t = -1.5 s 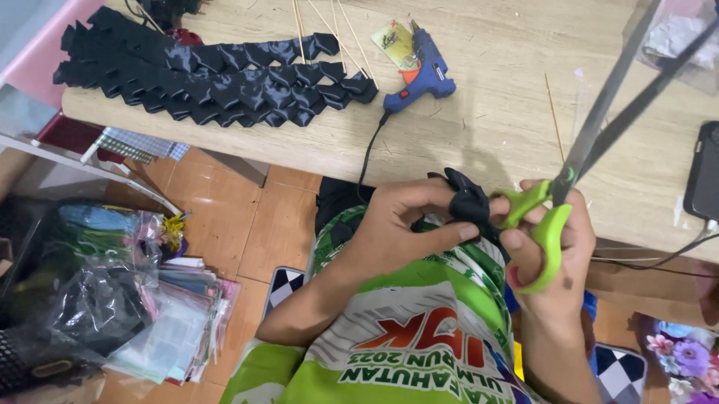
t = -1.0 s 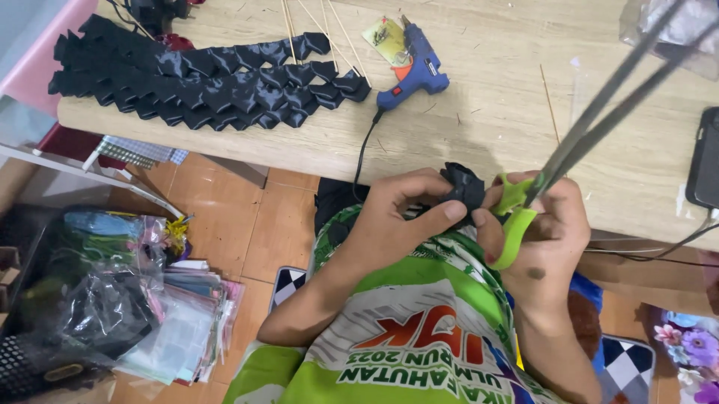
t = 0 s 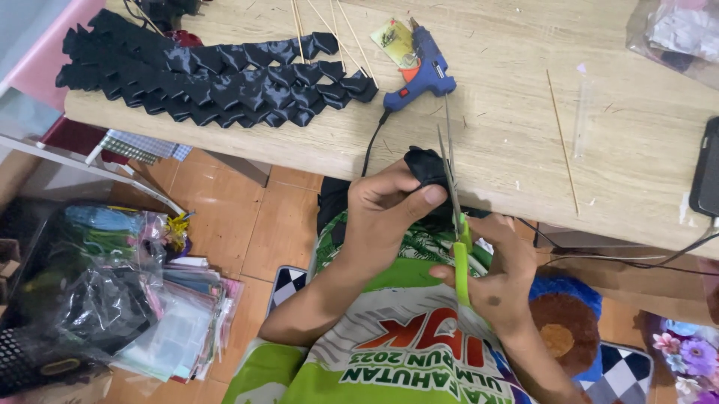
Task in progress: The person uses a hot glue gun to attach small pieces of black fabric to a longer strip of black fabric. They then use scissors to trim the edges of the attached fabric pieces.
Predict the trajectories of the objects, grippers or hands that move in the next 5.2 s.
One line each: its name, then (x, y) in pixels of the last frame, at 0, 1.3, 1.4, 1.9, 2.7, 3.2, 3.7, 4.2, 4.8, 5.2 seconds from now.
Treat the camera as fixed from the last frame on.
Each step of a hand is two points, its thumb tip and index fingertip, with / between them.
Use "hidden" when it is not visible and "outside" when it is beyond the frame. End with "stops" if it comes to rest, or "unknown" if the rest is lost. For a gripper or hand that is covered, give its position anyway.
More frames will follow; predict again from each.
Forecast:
green-handled scissors: (457, 213) (458, 207) (460, 209) (455, 212) (442, 220) (475, 217) (598, 155) (526, 198) (572, 189) (561, 181)
black folded satin strip: (430, 174) (432, 177) (434, 179) (428, 175) (409, 167) (426, 178) (472, 194) (450, 185) (453, 178) (467, 182)
left hand: (435, 195)/(424, 205) (437, 194)/(424, 209) (437, 194)/(425, 212) (435, 191)/(424, 206) (414, 179)/(404, 196) (434, 193)/(422, 208) (482, 236)/(481, 206) (456, 196)/(458, 193) (456, 213)/(442, 214) (467, 224)/(447, 221)
right hand: (432, 267)/(466, 221) (427, 280)/(451, 229) (431, 288)/(449, 233) (425, 283)/(450, 232) (426, 285)/(444, 245) (463, 276)/(465, 235) (492, 199)/(533, 158) (454, 230)/(498, 188) (497, 232)/(533, 189) (482, 211)/(521, 185)

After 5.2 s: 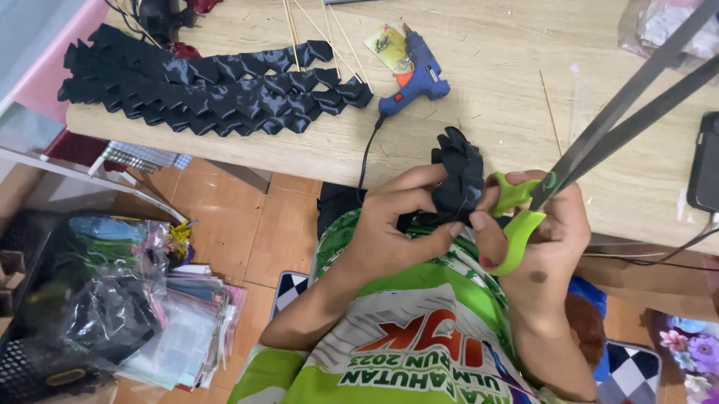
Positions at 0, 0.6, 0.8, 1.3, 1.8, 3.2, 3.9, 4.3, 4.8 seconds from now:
green-handled scissors: (550, 182) (470, 218) (441, 224) (439, 214) (441, 216) (437, 219) (437, 221) (435, 216) (439, 209)
black folded satin strip: (458, 184) (407, 173) (406, 173) (404, 174) (409, 176) (402, 173) (402, 173) (407, 173) (408, 176)
left hand: (460, 226)/(440, 223) (407, 188)/(401, 195) (411, 190)/(403, 197) (409, 190)/(402, 200) (414, 194)/(405, 198) (409, 191)/(394, 199) (408, 189)/(390, 199) (412, 193)/(396, 201) (413, 196)/(395, 209)
right hand: (475, 213)/(512, 186) (437, 283)/(451, 216) (423, 291)/(430, 238) (415, 279)/(435, 242) (419, 283)/(434, 241) (427, 289)/(432, 234) (430, 291)/(424, 237) (426, 286)/(426, 234) (427, 283)/(428, 236)

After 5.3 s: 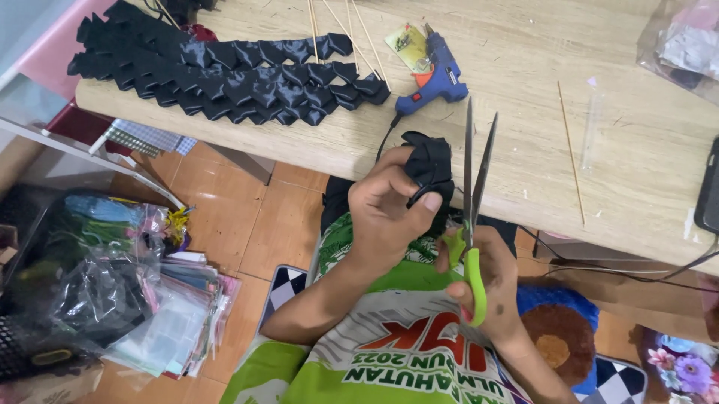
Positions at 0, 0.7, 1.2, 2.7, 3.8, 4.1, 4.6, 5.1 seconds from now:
green-handled scissors: (469, 224) (460, 220) (460, 220) (570, 193) (553, 183) (530, 199) (476, 217) (470, 209)
black folded satin strip: (433, 173) (438, 173) (436, 173) (487, 196) (475, 201) (468, 191) (459, 192) (440, 185)
left hand: (434, 197)/(411, 199) (442, 198)/(417, 207) (440, 201)/(414, 209) (478, 240)/(481, 205) (481, 210)/(478, 204) (469, 205)/(464, 200) (466, 207)/(445, 198) (454, 180)/(443, 191)
right hand: (455, 289)/(450, 239) (440, 288)/(450, 233) (440, 289)/(450, 234) (478, 236)/(521, 203) (491, 211)/(530, 189) (485, 243)/(519, 198) (452, 273)/(473, 225) (444, 263)/(458, 217)

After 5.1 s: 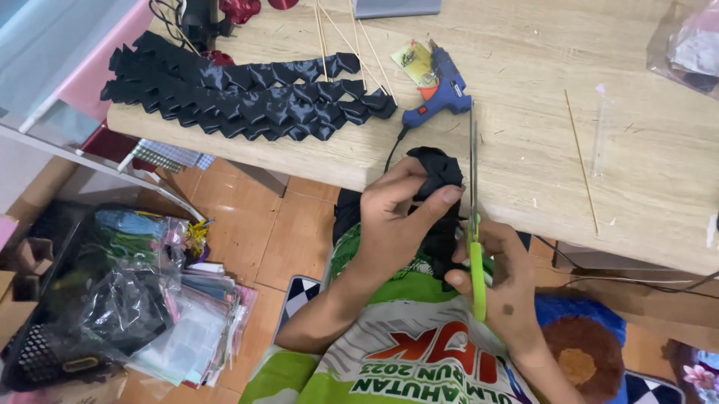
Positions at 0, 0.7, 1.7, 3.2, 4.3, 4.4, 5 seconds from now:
green-handled scissors: (475, 219) (461, 216) (462, 212) (460, 221) (534, 200) (516, 206) (549, 184)
black folded satin strip: (443, 196) (441, 186) (443, 186) (440, 181) (463, 221) (460, 221) (461, 200)
left hand: (456, 191)/(446, 202) (439, 177)/(436, 194) (447, 188)/(443, 206) (440, 184)/(436, 203) (469, 205)/(476, 201) (468, 199)/(476, 198) (467, 209)/(473, 179)
right hand: (450, 273)/(464, 227) (435, 270)/(451, 224) (434, 267)/(454, 233) (434, 279)/(448, 230) (477, 219)/(516, 191) (467, 225)/(504, 195) (491, 221)/(519, 187)

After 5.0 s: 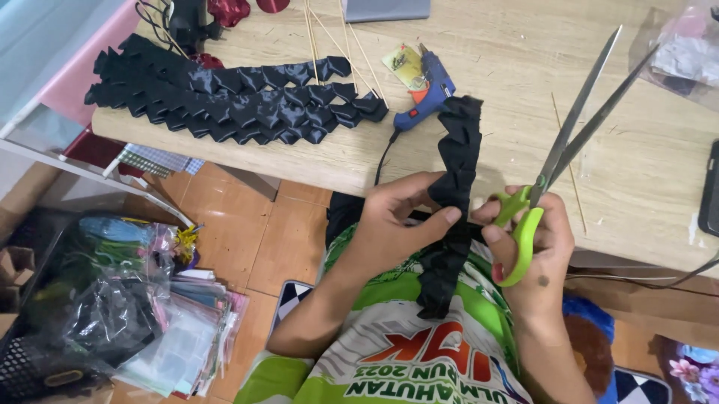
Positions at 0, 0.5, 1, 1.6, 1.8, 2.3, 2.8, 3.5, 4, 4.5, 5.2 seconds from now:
green-handled scissors: (539, 185) (526, 190) (478, 206) (469, 212) (466, 213) (456, 211) (448, 214) (446, 213) (450, 213) (445, 213) (469, 207)
black folded satin strip: (454, 202) (454, 211) (431, 204) (427, 213) (425, 220) (420, 222) (419, 223) (421, 224) (417, 234) (416, 230) (409, 205)
left hand: (461, 211)/(465, 181) (466, 216)/(469, 197) (434, 177)/(440, 198) (429, 181)/(432, 190) (429, 184)/(431, 188) (428, 179)/(424, 191) (432, 176)/(426, 190) (429, 181)/(427, 183) (427, 186)/(425, 186) (417, 179)/(419, 188) (372, 150)/(389, 145)
right hand: (483, 222)/(510, 188) (465, 217)/(500, 186) (441, 238)/(465, 203) (437, 245)/(457, 213) (434, 248)/(452, 215) (429, 270)/(447, 210) (423, 275)/(436, 224) (425, 268)/(440, 224) (425, 260)/(443, 226) (423, 264)/(439, 223) (424, 246)/(449, 211)

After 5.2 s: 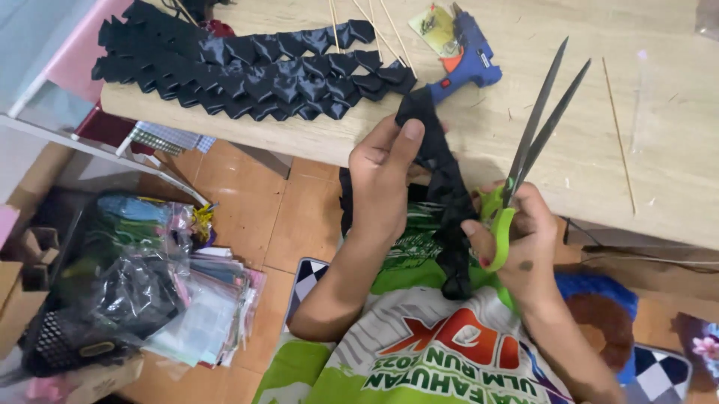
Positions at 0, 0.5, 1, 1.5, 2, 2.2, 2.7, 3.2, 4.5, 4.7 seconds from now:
green-handled scissors: (510, 186) (632, 165) (714, 101) (619, 145) (612, 155) (567, 173) (512, 189) (502, 184) (577, 172) (635, 180)
black folded satin strip: (446, 185) (529, 196) (576, 191) (536, 162) (532, 159) (511, 159) (501, 152) (488, 151) (540, 145) (526, 151)
left hand: (407, 124)/(424, 118) (508, 212)/(524, 152) (550, 228)/(540, 223) (537, 165)/(550, 148) (532, 178)/(525, 173) (514, 155)/(510, 160) (506, 161)/(503, 158) (491, 155)/(486, 155) (530, 150)/(533, 133) (517, 150)/(522, 132)
right hand: (458, 228)/(486, 191) (545, 185)/(596, 167) (611, 147)/(672, 125) (540, 178)/(591, 147) (535, 182)/(577, 152) (501, 214)/(546, 165) (478, 218)/(523, 183) (469, 221)/(509, 184) (518, 196)/(571, 163) (552, 190)/(619, 174)

